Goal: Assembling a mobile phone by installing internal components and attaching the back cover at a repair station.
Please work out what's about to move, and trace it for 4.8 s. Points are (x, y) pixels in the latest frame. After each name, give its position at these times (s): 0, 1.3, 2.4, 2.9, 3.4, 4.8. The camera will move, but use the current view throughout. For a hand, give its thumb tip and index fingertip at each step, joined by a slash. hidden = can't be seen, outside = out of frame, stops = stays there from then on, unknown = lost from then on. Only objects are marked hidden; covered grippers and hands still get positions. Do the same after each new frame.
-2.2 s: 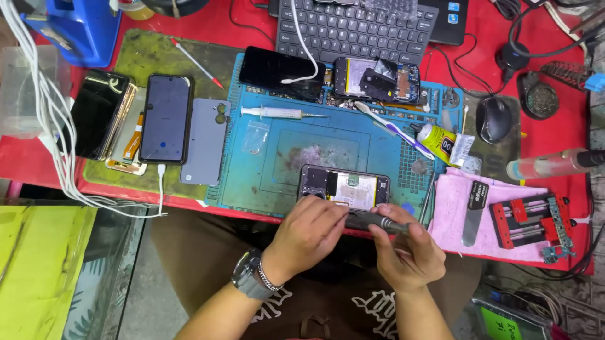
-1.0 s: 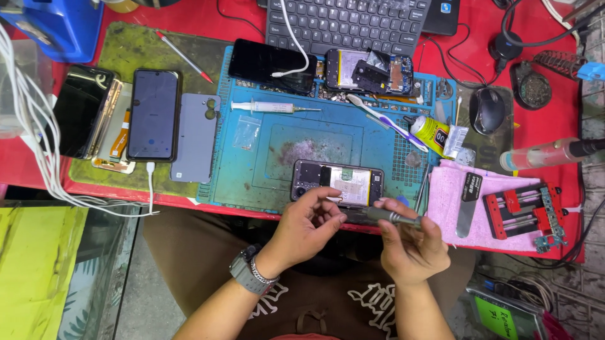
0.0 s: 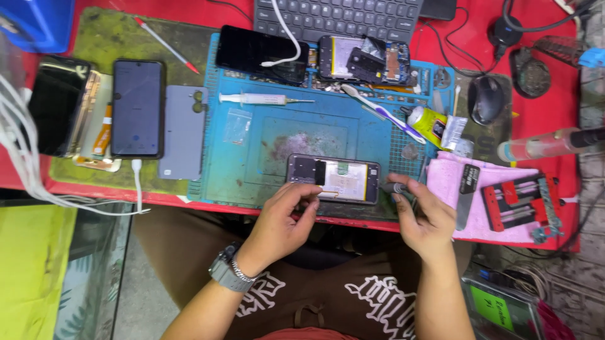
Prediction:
gray precision screwdriver: (394, 188) (397, 194) (405, 187) (360, 226) (360, 228) (387, 206)
left hand: (317, 203)/(324, 192) (114, 110)/(117, 74) (312, 212)/(325, 197) (340, 227)/(350, 210) (336, 227)/(348, 210) (266, 183)/(267, 178)
right hand: (392, 195)/(405, 180) (388, 199)/(403, 185) (390, 190)/(413, 175) (357, 234)/(388, 229) (358, 236)/(389, 232) (392, 213)/(394, 203)

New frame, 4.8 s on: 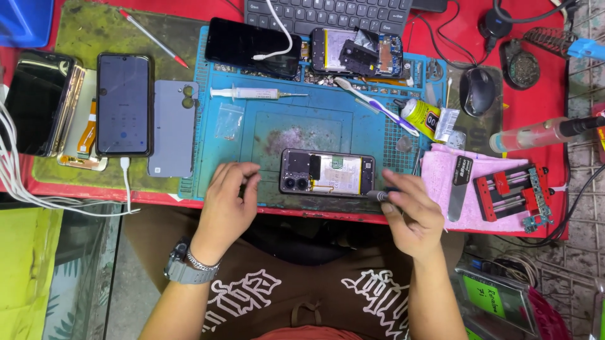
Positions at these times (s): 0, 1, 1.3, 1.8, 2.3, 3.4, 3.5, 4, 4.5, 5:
gray precision screwdriver: (379, 195) (375, 196) (376, 207) (352, 233) (354, 235) (380, 213) (404, 205) (396, 200) (388, 199) (388, 203)
left hand: (256, 176)/(258, 171) (299, 201)/(310, 199) (315, 218)/(322, 211) (326, 226)/(333, 218) (327, 226)/(333, 219) (315, 217)/(317, 198) (284, 200)/(284, 185) (258, 184)/(259, 178) (258, 183)/(257, 185) (323, 216)/(328, 212)
right hand: (385, 202)/(386, 193) (370, 202)/(377, 197) (375, 217)/(402, 202) (353, 240)/(375, 238) (356, 241)/(378, 240) (380, 222)/(408, 214) (398, 212)/(427, 200) (390, 207)/(413, 191) (384, 204)/(397, 191) (383, 210)/(425, 185)

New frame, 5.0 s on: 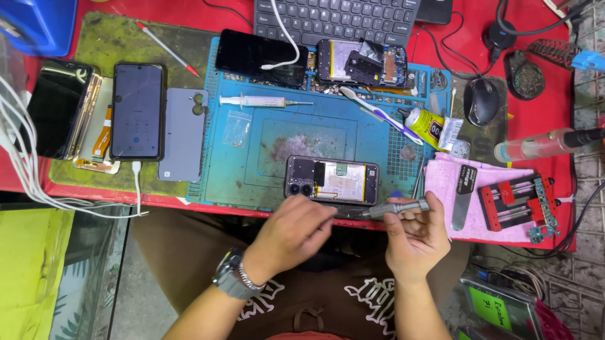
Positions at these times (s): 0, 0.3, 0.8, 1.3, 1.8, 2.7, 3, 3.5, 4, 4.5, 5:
gray precision screwdriver: (394, 209) (387, 210) (373, 228) (411, 205) (407, 205) (392, 207) (396, 205) (399, 207) (398, 204) (392, 227) (373, 244)
left hand: (330, 221)/(336, 217) (342, 223)/(341, 218) (341, 220)/(340, 217) (331, 214)/(340, 201) (327, 214)/(337, 203) (330, 216)/(338, 205) (328, 215)/(335, 206) (328, 216)/(336, 206) (330, 215)/(338, 207) (340, 229)/(353, 217) (340, 237)/(354, 225)
right hand: (389, 216)/(432, 192) (382, 218)/(422, 197) (371, 238)/(404, 237) (405, 215)/(441, 204) (399, 213)/(430, 198) (389, 212)/(392, 206) (393, 210)/(406, 201) (393, 213)/(406, 201) (392, 210)/(407, 200) (388, 235)/(425, 227) (371, 252)/(400, 248)

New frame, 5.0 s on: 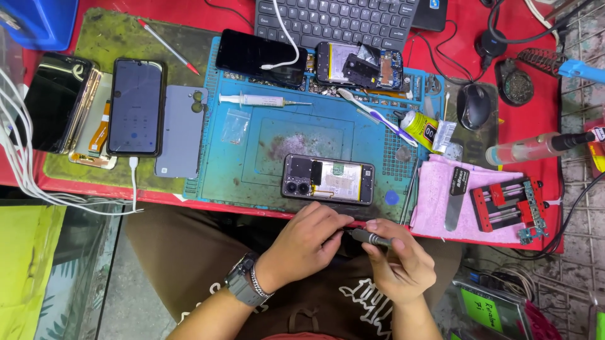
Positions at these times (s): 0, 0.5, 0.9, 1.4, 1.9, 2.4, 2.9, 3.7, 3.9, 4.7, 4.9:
gray precision screwdriver: (371, 238) (368, 227) (365, 214) (344, 184) (334, 177) (326, 173) (319, 173) (325, 177) (329, 177) (393, 154) (387, 154)
left hand: (338, 233)/(352, 221) (316, 220)/(308, 190) (292, 201)/(281, 169) (310, 187)/(298, 175) (308, 186)/(301, 175) (308, 187)/(300, 175) (307, 188)/(300, 176) (308, 190)/(306, 182) (309, 190)/(309, 184) (308, 209)/(311, 192) (310, 213)/(308, 189)
right hand: (368, 247)/(397, 241) (367, 239)/(398, 229) (365, 225)/(394, 214) (343, 196)/(366, 183) (331, 188)/(349, 174) (324, 182)/(330, 171) (322, 182)/(317, 174) (328, 185)/(327, 179) (328, 186)/(326, 181) (391, 162)/(410, 129) (384, 161)/(395, 137)

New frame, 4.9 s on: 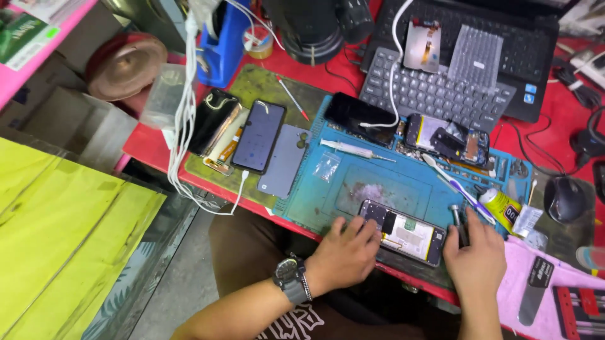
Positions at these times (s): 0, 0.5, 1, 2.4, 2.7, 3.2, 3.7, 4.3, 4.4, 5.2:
gray-blue phone back cover: (285, 161) (287, 157) (285, 152) (397, 229) (397, 229) (391, 228) (393, 230) (396, 230) stops
left hand: (373, 257)/(377, 234) (299, 189)/(275, 178) (286, 184)/(278, 190) (358, 235)/(362, 222) (360, 233)/(363, 227) (372, 234)/(360, 229) (374, 231)/(369, 230) (380, 232)/(384, 219) (385, 241)/(394, 229) (394, 246)/(405, 224)
right hand: (454, 229)/(468, 209) (426, 242)/(441, 222) (409, 245)/(421, 225) (406, 256)/(402, 225) (407, 254)/(400, 226) (402, 254)/(399, 229) (402, 253)/(400, 227) (400, 252)/(399, 229) (401, 254)/(401, 232) (408, 255)/(421, 230)

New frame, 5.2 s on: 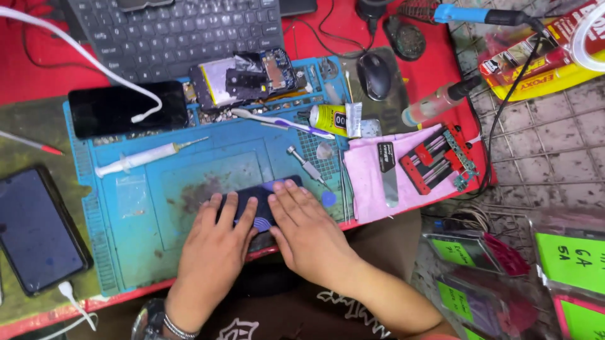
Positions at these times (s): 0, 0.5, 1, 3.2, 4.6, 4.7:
dark phone under assembly: (260, 206) (260, 205) (260, 208) (218, 190) outside outside
gray-blue phone back cover: (260, 205) (260, 204) (260, 207) (218, 190) outside outside
left hand: (257, 230)/(254, 200) (260, 231)/(255, 197) (252, 232)/(254, 202) outside (184, 328)/(160, 280) (173, 321)/(166, 295)
right hand: (272, 230)/(270, 196) (276, 226)/(271, 201) (277, 227)/(276, 206) (224, 213)/(224, 189) (205, 302)/(215, 311) (205, 323)/(210, 329)

